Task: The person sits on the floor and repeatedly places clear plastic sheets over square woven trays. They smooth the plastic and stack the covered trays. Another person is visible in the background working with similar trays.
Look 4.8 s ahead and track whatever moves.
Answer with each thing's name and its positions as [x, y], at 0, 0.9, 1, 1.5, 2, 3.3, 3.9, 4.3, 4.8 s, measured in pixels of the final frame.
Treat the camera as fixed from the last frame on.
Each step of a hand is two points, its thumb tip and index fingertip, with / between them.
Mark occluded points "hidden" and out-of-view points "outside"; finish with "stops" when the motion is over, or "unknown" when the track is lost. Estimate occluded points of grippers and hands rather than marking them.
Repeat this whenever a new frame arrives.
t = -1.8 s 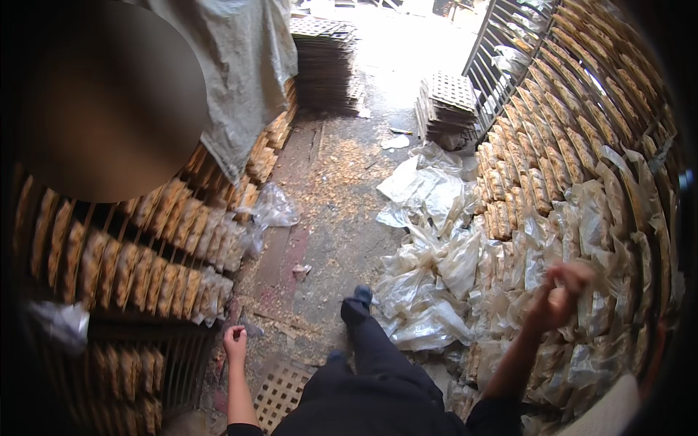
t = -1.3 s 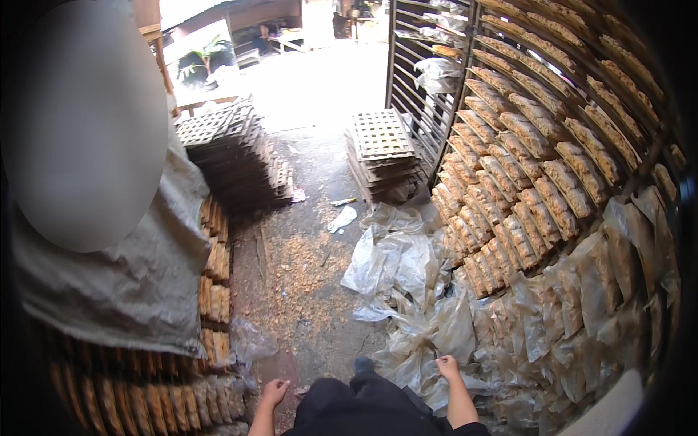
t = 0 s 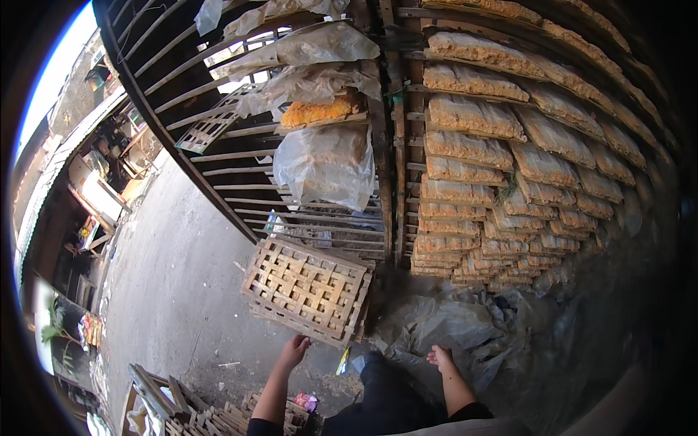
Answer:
stack of woven bamboo trays: [308, 290] [315, 288] [313, 289] [314, 295] [314, 290] [305, 303] [302, 307] [306, 312] [310, 316]
woven bamboo tray: [308, 287] [315, 287] [313, 288] [314, 294] [314, 288] [301, 302] [298, 306] [302, 310] [306, 314]
left hand: [308, 338]/[308, 338] [265, 255]/[256, 260] [256, 255]/[247, 262] [246, 257]/[255, 266] unknown
right hand: [433, 345]/[432, 349] [373, 322]/[380, 329] [370, 313]/[371, 324] [369, 307]/[372, 318] [378, 304]/[377, 317] [363, 339]/[360, 347] [360, 353]/[356, 360] [364, 357]/[361, 363] [370, 364]/[363, 372]

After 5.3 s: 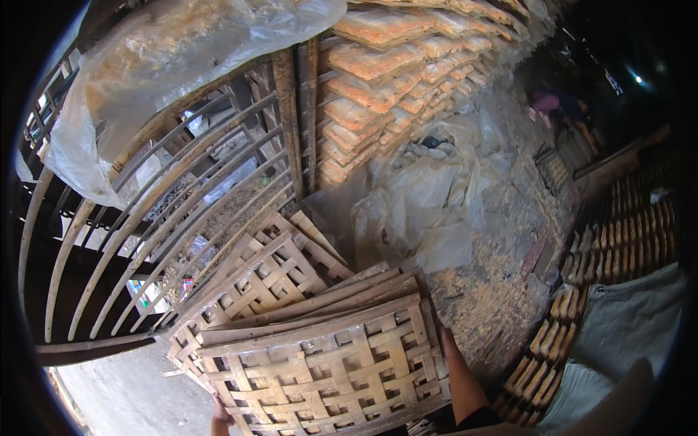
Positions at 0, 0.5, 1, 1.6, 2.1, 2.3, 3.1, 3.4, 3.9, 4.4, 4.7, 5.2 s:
stack of woven bamboo trays: [327, 365] [328, 361] [325, 359] [341, 355] [340, 356] [341, 361] [548, 375] [606, 317] [621, 209] [614, 128] [595, 91] [562, 75]
woven bamboo tray: [327, 373] [328, 369] [326, 364] [341, 360] [341, 362] [342, 367] [545, 380] [606, 317] [621, 207] [614, 125] [595, 89] [560, 72]
left hand: [211, 391]/[236, 387] [211, 389]/[234, 386] [208, 385]/[229, 383] [225, 387]/[248, 378] [231, 392]/[254, 387] [226, 391]/[248, 385] [334, 433]/[344, 387] [565, 229]/[521, 252] [580, 103]/[566, 129] [586, 62]/[578, 80] [567, 40]/[564, 49] [549, 39]/[547, 46]
right hand: [435, 318]/[429, 331] [434, 314]/[431, 329] [441, 314]/[429, 325] [444, 298]/[440, 314] unknown

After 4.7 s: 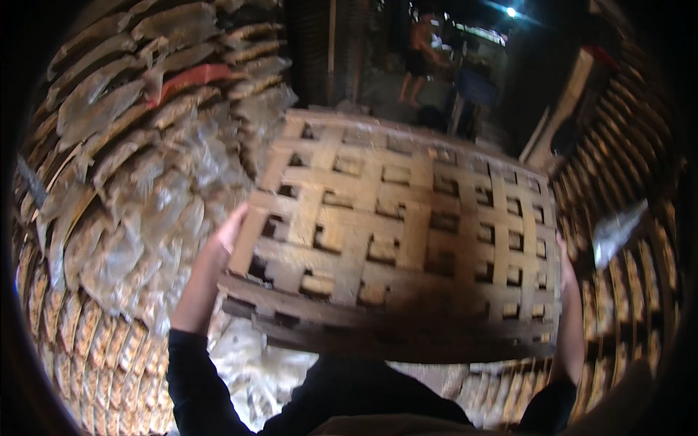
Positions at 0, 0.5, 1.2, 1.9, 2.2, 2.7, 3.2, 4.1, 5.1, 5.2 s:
stack of woven bamboo trays: [398, 240] [413, 165] [397, 105] [394, 98] [389, 80] [398, 80] [425, 98] [426, 112] [407, 132] [411, 133]
woven bamboo tray: [398, 231] [411, 163] [400, 104] [398, 98] [392, 80] [401, 81] [427, 104] [425, 117] [406, 135] [411, 136]
left hand: [251, 198]/[272, 210] [341, 117]/[350, 128] [347, 56]/[351, 65] [353, 65]/[357, 74] [357, 56]/[360, 64] [370, 57]/[375, 63] [401, 80]/[405, 87] [411, 89]/[408, 98] [387, 115]/[384, 121] [387, 115]/[385, 120]
right hand: [559, 234]/[536, 240] [525, 174]/[515, 181] [490, 111]/[483, 115] [460, 92]/[456, 98] unknown

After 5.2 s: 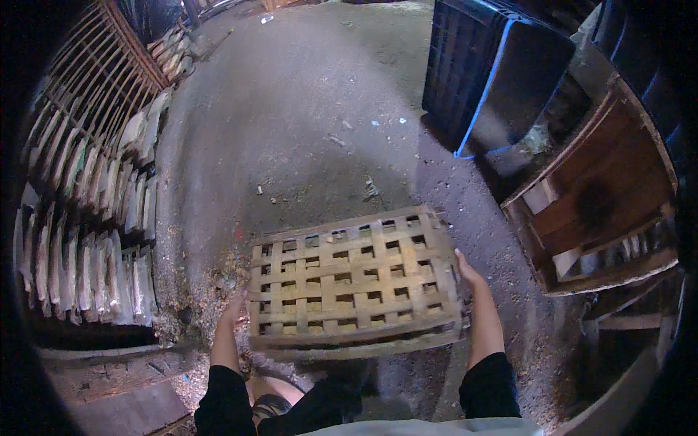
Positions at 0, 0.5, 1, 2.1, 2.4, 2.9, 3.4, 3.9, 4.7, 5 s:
stack of woven bamboo trays: [351, 283] [352, 279] [354, 282] [381, 322] stops
woven bamboo tray: [351, 279] [345, 269] [349, 271] [349, 282] [350, 278] [347, 271] [344, 262] [487, 267] [489, 419] [455, 409]
left hand: [240, 299]/[250, 305] [275, 325]/[259, 302] [277, 320]/[274, 303] [361, 352]/[378, 337] [369, 323]/[382, 321] [331, 313]/[329, 294] [336, 307]/[328, 291] [433, 348]/[425, 328] outside outside
right hand: [448, 255]/[454, 266] [477, 285]/[490, 277] outside/[585, 430] outside outside outside outside outside outside outside

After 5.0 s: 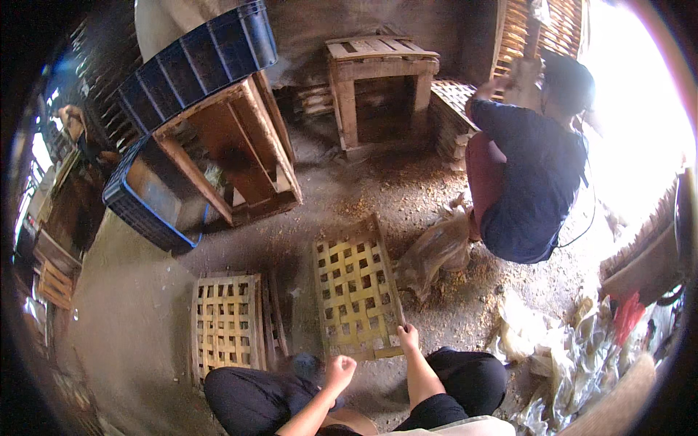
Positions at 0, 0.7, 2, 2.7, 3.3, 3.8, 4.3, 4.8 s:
woven bamboo tray: [357, 292] [354, 308] stops
clear plastic sheet: hidden [522, 317] [549, 295] [561, 324] [554, 398] [601, 421] hidden hidden
left hand: [355, 361]/[350, 363] [346, 376]/[341, 379] [345, 355]/[341, 349] [458, 329]/[457, 324] [525, 348]/[522, 340] [501, 370]/[496, 342] [492, 364]/[492, 340] [499, 359]/[500, 334]
right hand: [397, 328]/[401, 325] [490, 304]/[493, 307] [586, 263]/[584, 252] [619, 331]/[624, 303] unknown

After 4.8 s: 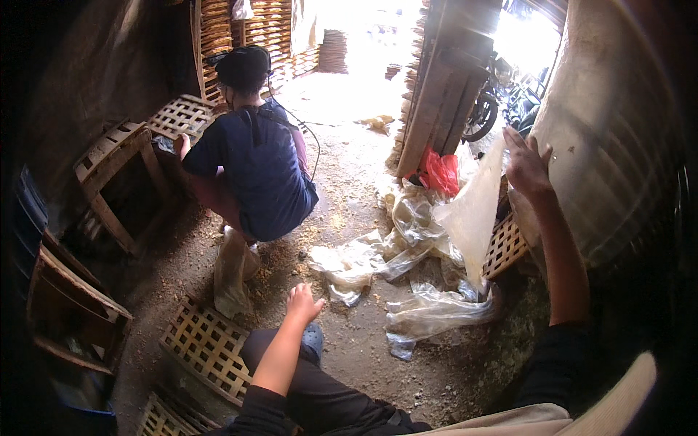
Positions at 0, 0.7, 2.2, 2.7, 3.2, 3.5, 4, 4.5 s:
clear plastic sheet: [476, 213] [260, 256] [180, 316] [190, 355] [180, 364] [157, 344] [158, 359] [180, 383]
left hand: [323, 301]/[308, 284] [277, 295]/[221, 266] [176, 395]/[176, 396] [184, 375]/[179, 375] [162, 367]/[163, 368] [133, 342]/[125, 339] [132, 386]/[113, 373] [142, 409]/[140, 407]
right hand: [517, 164]/[510, 133] [206, 201]/[198, 188] [177, 353]/[172, 349] [183, 338]/[178, 345] [269, 304]/[269, 295] [178, 327]/[163, 303] [150, 328]/[146, 323] [200, 335]/[197, 331]

